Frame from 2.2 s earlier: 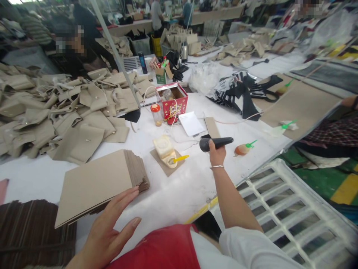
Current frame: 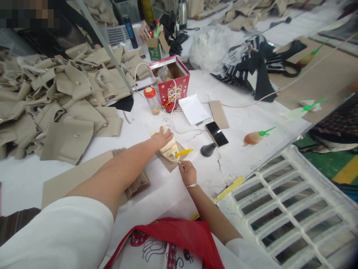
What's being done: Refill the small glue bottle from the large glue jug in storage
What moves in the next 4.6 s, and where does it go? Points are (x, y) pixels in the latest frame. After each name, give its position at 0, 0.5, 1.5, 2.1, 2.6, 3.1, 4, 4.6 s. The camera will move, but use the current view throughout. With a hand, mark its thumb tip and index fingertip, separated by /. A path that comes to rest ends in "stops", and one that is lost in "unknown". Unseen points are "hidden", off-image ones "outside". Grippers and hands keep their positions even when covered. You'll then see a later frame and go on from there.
small cream glue bottle with cardboard base: (168, 147) (168, 146) (167, 149) (167, 148) (169, 149) (168, 149) (166, 144) (164, 141)
yellow-handled glue brush: (183, 152) (183, 152) (183, 152) (182, 158) (181, 152) (180, 161) (183, 156) (186, 153)
right hand: (179, 163)/(178, 163) (172, 154)/(174, 152) (178, 145)/(179, 145) (183, 158)/(184, 158) (175, 158)/(176, 156) (174, 170)/(177, 175) unknown

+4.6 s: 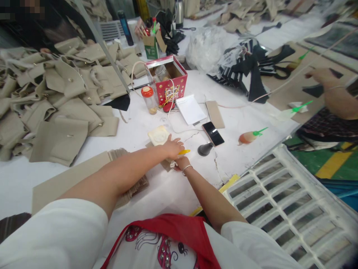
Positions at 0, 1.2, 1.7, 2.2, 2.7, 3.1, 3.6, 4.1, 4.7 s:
yellow-handled glue brush: (183, 152) (182, 148) (181, 147) (170, 149) stops
white clump of dried glue: (173, 164) hidden hidden hidden hidden hidden (214, 144) hidden hidden
left hand: (177, 157)/(183, 150) (179, 152)/(178, 149) (179, 150)/(178, 149) (170, 155)/(171, 152) stops
right hand: (173, 158)/(173, 163) (167, 159)/(168, 160) (172, 161)/(172, 162) (193, 148)/(194, 149) (171, 165)/(176, 164) (195, 156)/(197, 161) (215, 137)/(214, 139) unknown

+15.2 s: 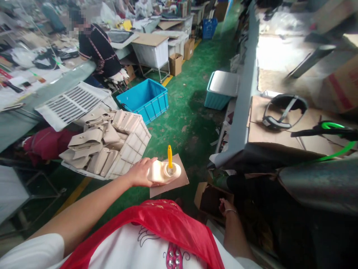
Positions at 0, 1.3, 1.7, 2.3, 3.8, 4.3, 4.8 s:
small cream glue bottle with cardboard base: (163, 173) outside outside hidden hidden hidden hidden
yellow-handled glue brush: (170, 158) outside outside hidden hidden hidden hidden
left hand: (160, 185)/(157, 159) outside outside unknown
right hand: (221, 188)/(219, 193) outside outside unknown

